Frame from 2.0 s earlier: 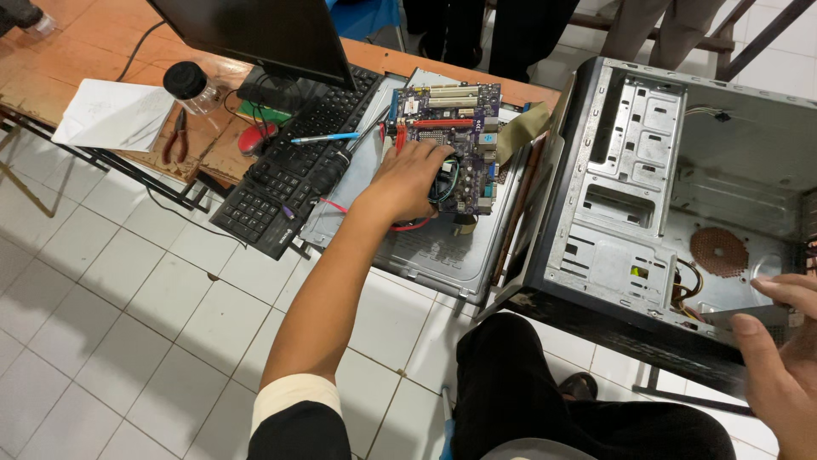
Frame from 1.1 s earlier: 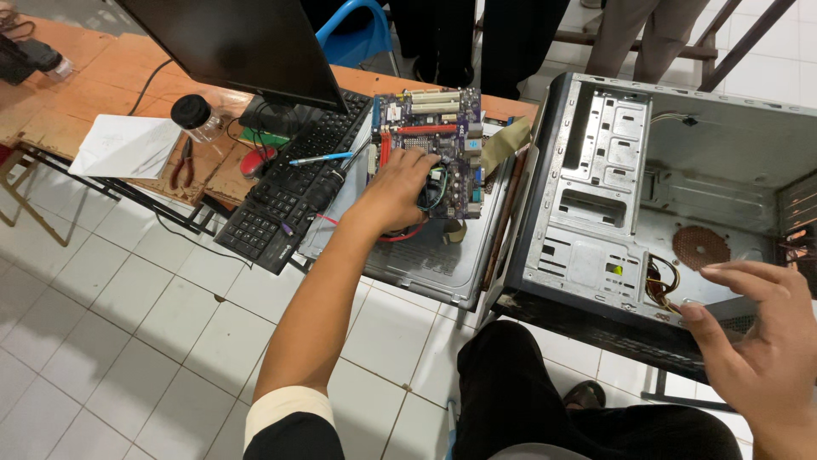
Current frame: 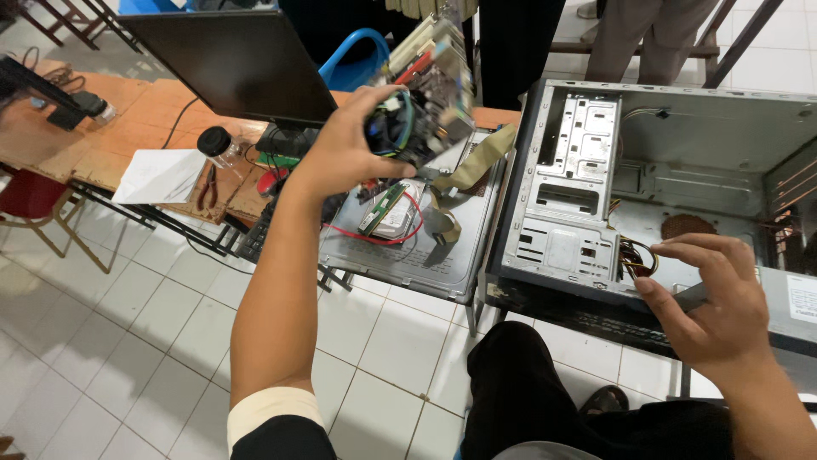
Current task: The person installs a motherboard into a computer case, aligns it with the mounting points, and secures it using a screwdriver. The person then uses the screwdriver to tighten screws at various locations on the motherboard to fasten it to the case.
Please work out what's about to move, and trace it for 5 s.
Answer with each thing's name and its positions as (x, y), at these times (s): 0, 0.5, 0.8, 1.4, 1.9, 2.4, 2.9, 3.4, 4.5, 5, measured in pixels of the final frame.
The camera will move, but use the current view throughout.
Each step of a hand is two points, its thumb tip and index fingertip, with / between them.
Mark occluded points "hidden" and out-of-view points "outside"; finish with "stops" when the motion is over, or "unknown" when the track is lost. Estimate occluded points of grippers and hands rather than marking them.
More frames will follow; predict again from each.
purple motherboard with CPU fan: (424, 97) (384, 89) (433, 94) (561, 101) (671, 101) (812, 57) (740, 65) (738, 77) (726, 83) (726, 86)
left hand: (414, 173)/(406, 89) (328, 163)/(346, 145) (371, 187)/(388, 161) (469, 191)/(492, 124) (597, 215)/(603, 106) (738, 207)/(815, 108) (682, 188)/(762, 137) (694, 178)/(745, 144) (689, 173)/(737, 140) (693, 173)/(739, 139)
right hand: (643, 279)/(660, 249) (642, 284)/(657, 251) (638, 285)/(651, 253) (644, 289)/(660, 258) (644, 296)/(662, 267) (650, 296)/(663, 268) (650, 295)/(663, 266) (635, 298)/(647, 265) stops

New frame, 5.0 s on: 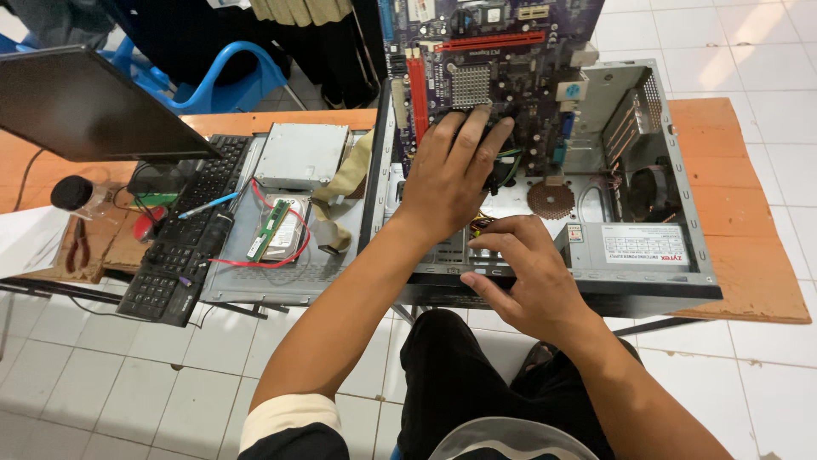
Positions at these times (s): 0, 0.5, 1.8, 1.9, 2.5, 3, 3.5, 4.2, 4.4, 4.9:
purple motherboard with CPU fan: (486, 74) (504, 80) (533, 129) (535, 134) (546, 146) (539, 163) (543, 165) (551, 172) (559, 180) (559, 179)
bundle of multicolored power cables: (481, 227) (482, 227) (529, 254) stops
left hand: (485, 154)/(510, 119) (499, 152)/(528, 120) (529, 201)/(550, 170) (528, 220)/(554, 174) (535, 216)/(559, 183) (542, 215)/(558, 187) (536, 214)/(561, 186) (549, 228)/(577, 172) (569, 231)/(580, 179) (574, 232)/(584, 179)
right hand: (465, 272)/(468, 241) (467, 271)/(473, 241) (630, 409)/(630, 380) (631, 409)/(631, 380) (649, 413)/(649, 384) (651, 412)/(650, 383) (645, 410)/(648, 382) (631, 403)/(638, 374) (626, 399)/(633, 374) (624, 400)/(628, 372)

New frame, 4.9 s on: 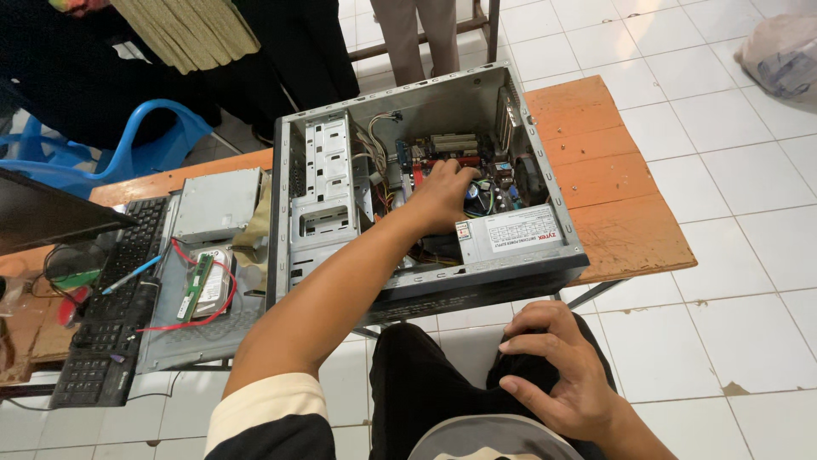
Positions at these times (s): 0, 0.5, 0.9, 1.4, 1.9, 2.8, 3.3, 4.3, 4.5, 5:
bundle of multicolored power cables: (428, 256) (428, 256) (428, 256) hidden hidden hidden hidden hidden hidden (399, 241)
left hand: (479, 225)/(478, 173) (472, 222)/(471, 168) (474, 217)/(471, 176) (478, 221)/(471, 168) (472, 217)/(469, 173) (462, 214)/(463, 190) (462, 221)/(462, 192) (464, 218)/(465, 187) (466, 220)/(468, 188) (452, 220)/(448, 180)
right hand: (504, 378)/(503, 351) (489, 385)/(487, 356) (469, 395)/(469, 368) (387, 265)/(425, 258) (380, 305)/(407, 272) (372, 316)/(419, 285) (368, 315)/(416, 285) (403, 325)/(419, 281) (402, 320)/(421, 281) (393, 324)/(399, 274)

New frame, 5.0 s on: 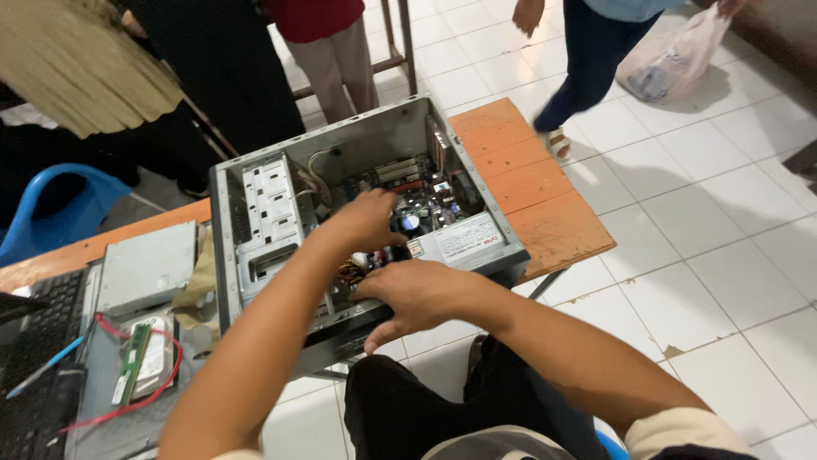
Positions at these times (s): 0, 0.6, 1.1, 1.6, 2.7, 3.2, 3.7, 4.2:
bundle of multicolored power cables: (357, 268) (371, 280) (341, 284) (339, 278) (359, 264) (366, 274) (367, 268) (368, 263)
left hand: (404, 242)/(393, 206) (358, 272)/(352, 272) (363, 276)/(363, 276) (363, 275)/(364, 270) (366, 281)/(360, 270) (367, 274)/(361, 269) (365, 276)/(362, 272) (368, 274)/(361, 260)
right hand: (366, 351)/(362, 301) (392, 260)/(371, 224) (419, 256)/(389, 209) (422, 256)/(404, 208) (420, 254)/(402, 212) stops

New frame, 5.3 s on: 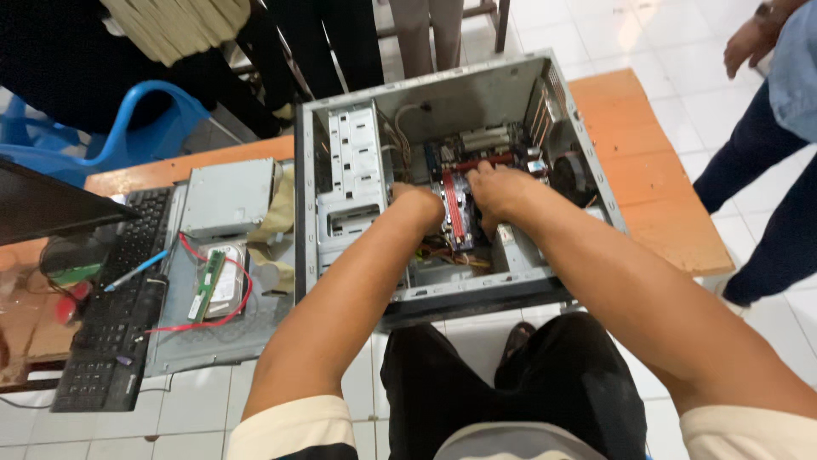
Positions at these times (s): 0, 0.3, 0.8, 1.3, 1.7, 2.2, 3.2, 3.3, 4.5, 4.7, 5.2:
bundle of multicolored power cables: (440, 250) (441, 250) (450, 247) (444, 248) (403, 230) stops
left hand: (434, 221)/(431, 208) (432, 227)/(426, 207) (437, 178)/(427, 175) (431, 209)/(425, 213) (469, 225)/(466, 188) (492, 242)/(506, 188) stops
right hand: (489, 229)/(479, 186) (491, 234)/(481, 185) (493, 234)/(482, 184) (491, 245)/(481, 187) (485, 241)/(480, 188) (659, 131)/(677, 105) (634, 220)/(634, 222) (633, 221)/(633, 223) (629, 223)/(628, 224) (629, 223)/(630, 224) (628, 221)/(634, 221)

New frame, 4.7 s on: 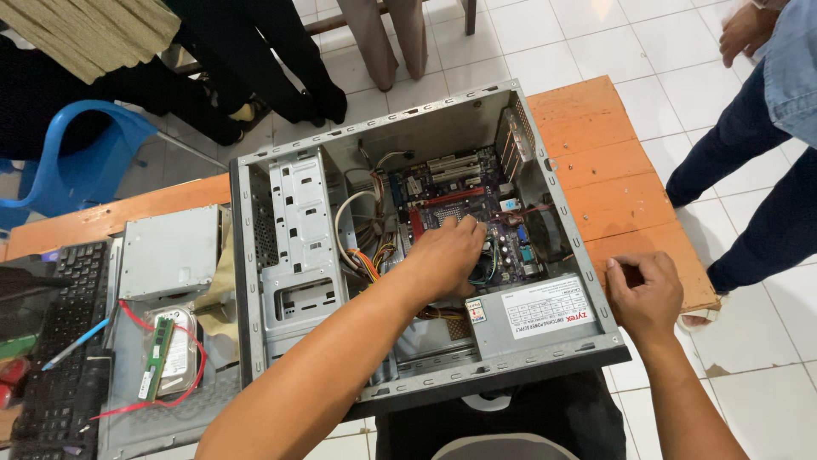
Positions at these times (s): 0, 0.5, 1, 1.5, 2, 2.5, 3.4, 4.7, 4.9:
purple motherboard with CPU fan: (461, 217) (469, 219) (477, 229) (500, 257) (508, 261) stops
blue-handled screwdriver: hidden hidden hidden (588, 298) (585, 293) (602, 284) (667, 306) (674, 324) (698, 330)
left hand: (464, 293)/(477, 238) (468, 291)/(481, 233) (469, 288)/(483, 230) (479, 273)/(487, 220) (496, 256)/(499, 210) (490, 254)/(488, 202) (618, 168)/(624, 164) (628, 139)/(632, 129) (636, 65)/(635, 66)
right hand: (614, 262)/(614, 264) (612, 260)/(619, 260) (630, 260)/(634, 256) (593, 317)/(599, 295) (583, 327)/(589, 292) (611, 318)/(614, 295) (681, 353)/(669, 332) (691, 377)/(673, 352) (714, 389)/(689, 360)

